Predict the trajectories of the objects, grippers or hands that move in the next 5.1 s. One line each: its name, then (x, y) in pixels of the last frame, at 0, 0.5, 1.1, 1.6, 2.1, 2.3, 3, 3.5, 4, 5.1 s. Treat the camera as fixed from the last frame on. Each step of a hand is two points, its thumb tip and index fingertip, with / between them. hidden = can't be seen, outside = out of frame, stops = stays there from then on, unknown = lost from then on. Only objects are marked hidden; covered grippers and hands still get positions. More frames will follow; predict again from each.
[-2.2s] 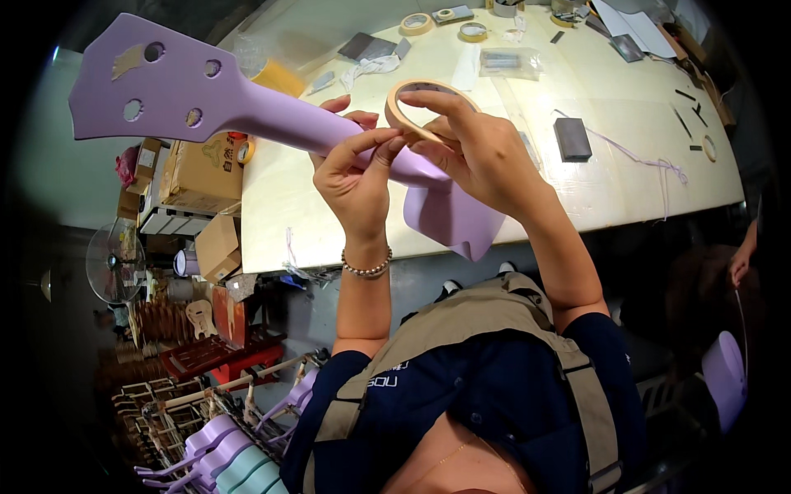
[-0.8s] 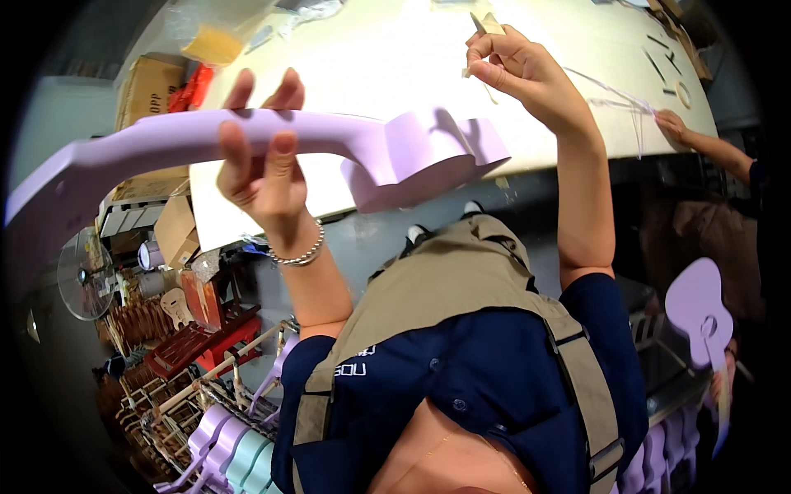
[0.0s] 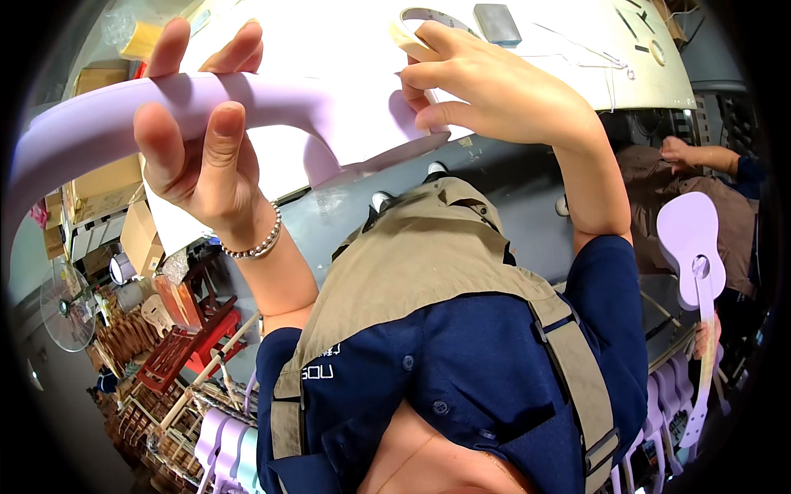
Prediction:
lavender ukulele: (328, 117) (289, 113) (234, 98) (247, 113) hidden (88, 434) (142, 461) (145, 174) (171, 133) hidden
roll of beige masking tape: (433, 37) (485, 45) (513, 69) stops
left hand: (233, 102)/(113, 121) (216, 98)/(105, 106) (141, 88)/(152, 59) (135, 113)/(148, 73) (78, 193)/(67, 176) (90, 236)/(75, 227) (123, 308)/(107, 302) (149, 269)/(151, 239) (193, 117)/(206, 114) (383, 141)/(379, 132)
right hand: (425, 117)/(427, 95) (479, 47)/(477, 27) (479, 91)/(442, 83) (443, 100)/(412, 114) (416, 99)/(379, 133) (409, 103)/(375, 138) (371, 119)/(351, 156) (421, 133)/(396, 152) (470, 206)/(451, 203) (626, 453)/(612, 459)

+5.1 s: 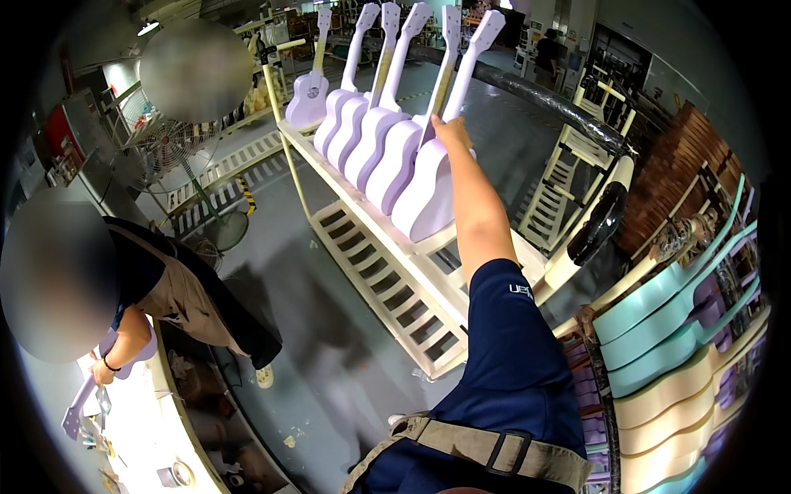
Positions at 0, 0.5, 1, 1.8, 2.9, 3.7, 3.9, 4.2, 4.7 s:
lavender ukulele: (447, 138) (404, 195) outside outside hidden hidden hidden hidden hidden
left hand: outside (292, 475)/(288, 473) unknown
right hand: (433, 116)/(459, 120) (376, 158)/(393, 139) outside outside outside outside unknown

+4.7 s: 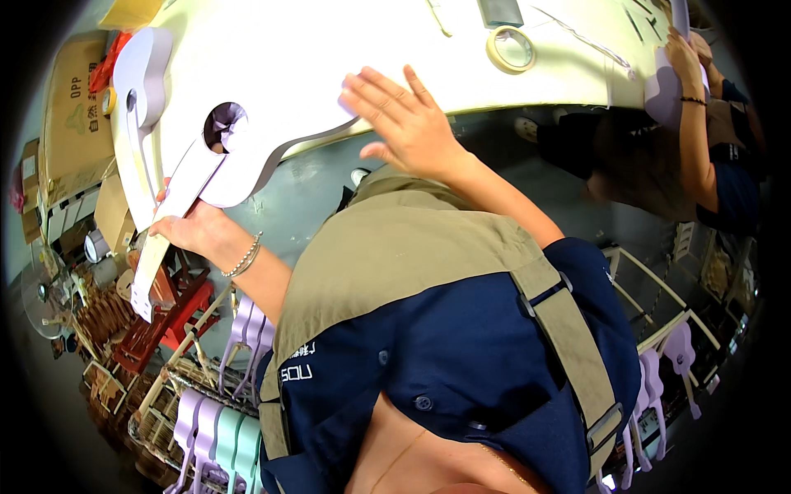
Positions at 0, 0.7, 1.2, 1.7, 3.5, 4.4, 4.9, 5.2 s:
lavender ukulele: (201, 163) (251, 121) (259, 102) (259, 102) (259, 102) (259, 102) (254, 108) (253, 56)
roll of beige masking tape: (510, 49) (494, 67) (425, 94) (410, 135) (449, 133) (447, 95) (475, 101) (520, 103)
left hand: (145, 233)/(156, 195) (201, 162)/(213, 138) (384, 111)/(370, 77) (385, 150)/(381, 151) (426, 135)/(424, 122) (391, 109)/(404, 114) (210, 133)/(221, 115) (187, 84)/(153, 73)
right hand: (359, 153)/(346, 95) (489, 70)/(490, 73) (428, 124)/(418, 110) (404, 157)/(401, 129) (439, 146)/(459, 100) (420, 118)/(426, 113) (457, 116)/(460, 122) (505, 105)/(504, 112)

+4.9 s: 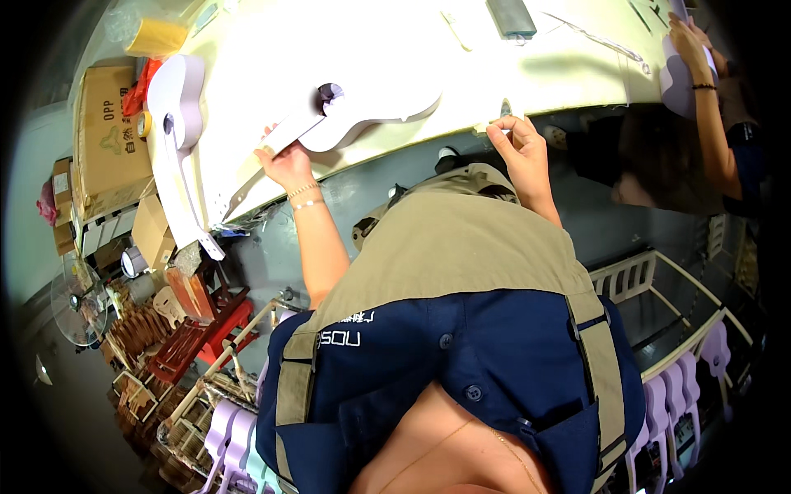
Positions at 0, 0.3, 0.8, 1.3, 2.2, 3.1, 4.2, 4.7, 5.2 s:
lavender ukulele: (294, 127) (296, 77) (216, 162) (227, 212) (215, 197) (267, 170) (265, 177) (268, 240) (271, 258)
roll of beige masking tape: (503, 114) (545, 112) (474, 101) (411, 120) (501, 56) (503, 62) stops
left hand: (253, 150)/(262, 134) (234, 101)/(198, 90) (150, 160)/(163, 147) (184, 203)/(200, 197) (143, 242)/(133, 209) (180, 236)/(144, 207) (187, 256)/(160, 222) (227, 275)/(236, 247) (275, 242)/(283, 223)
right hand: (488, 128)/(491, 134) (530, 115)/(530, 122) (473, 146)/(475, 147) (429, 208)/(432, 182) (486, 71)/(489, 44) (434, 135)/(424, 108) (441, 113)/(438, 98) (407, 159)/(371, 93) (348, 222)/(284, 150)

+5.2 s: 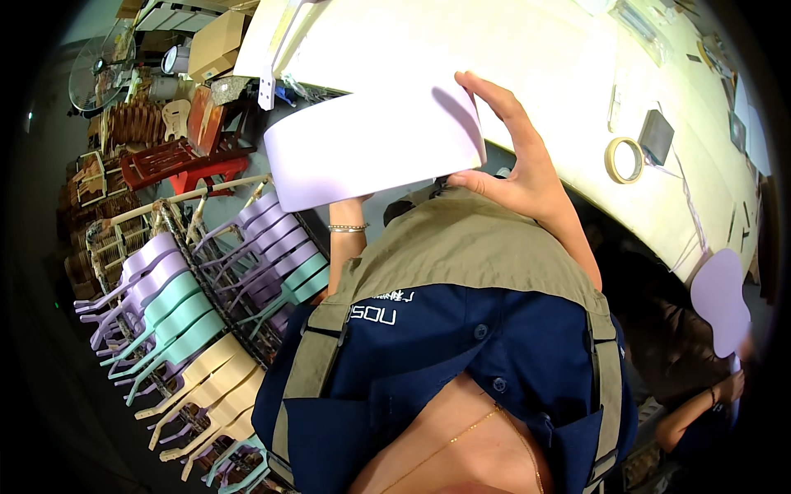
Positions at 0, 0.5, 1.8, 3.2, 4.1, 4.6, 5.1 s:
lavender ukulele: (340, 151) (354, 135) (504, 84) (442, 34) (407, 52) (432, 56) (442, 40)
left hand: (336, 136)/(354, 125) (266, 143)/(279, 126) (539, 27)/(543, 13) outside (317, 39)/(344, 24) (335, 31)/(362, 12) (355, 12)/outside
right hand: (456, 181)/(463, 81) (481, 160)/(521, 84) (545, 159)/(532, 149) (591, 153)/(577, 138) (633, 178)/(599, 126) (621, 165)/(603, 130) (417, 184)/(412, 88)

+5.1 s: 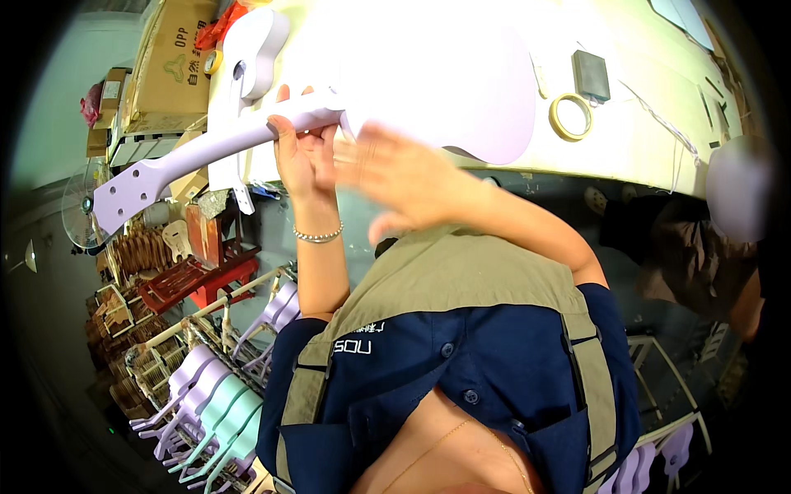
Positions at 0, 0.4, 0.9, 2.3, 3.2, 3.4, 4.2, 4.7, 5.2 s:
lavender ukulele: (346, 105) (335, 101) (348, 116) (414, 77) (410, 97) (417, 99) (390, 104) (349, 117) (354, 112)
roll of beige masking tape: (570, 116) (570, 116) (569, 114) (494, 60) (490, 88) (497, 92) (472, 28) (454, 53) (440, 30)
left hand: (265, 119)/(285, 91) (256, 118)/(275, 90) (267, 123)/(284, 99) (461, 97)/(435, 78) (446, 118)/(429, 115) (453, 130)/(434, 125) (343, 111)/(314, 76) (293, 124)/(249, 108) (298, 122)/(251, 103)
right hand: (370, 239)/(329, 165) (535, 125)/(551, 109) (550, 129)/(562, 122) (454, 110)/(469, 68) (466, 125)/(458, 109) (472, 127)/(465, 113) (423, 98)/(436, 84) (409, 95)/(415, 94) (377, 82)/(395, 71)

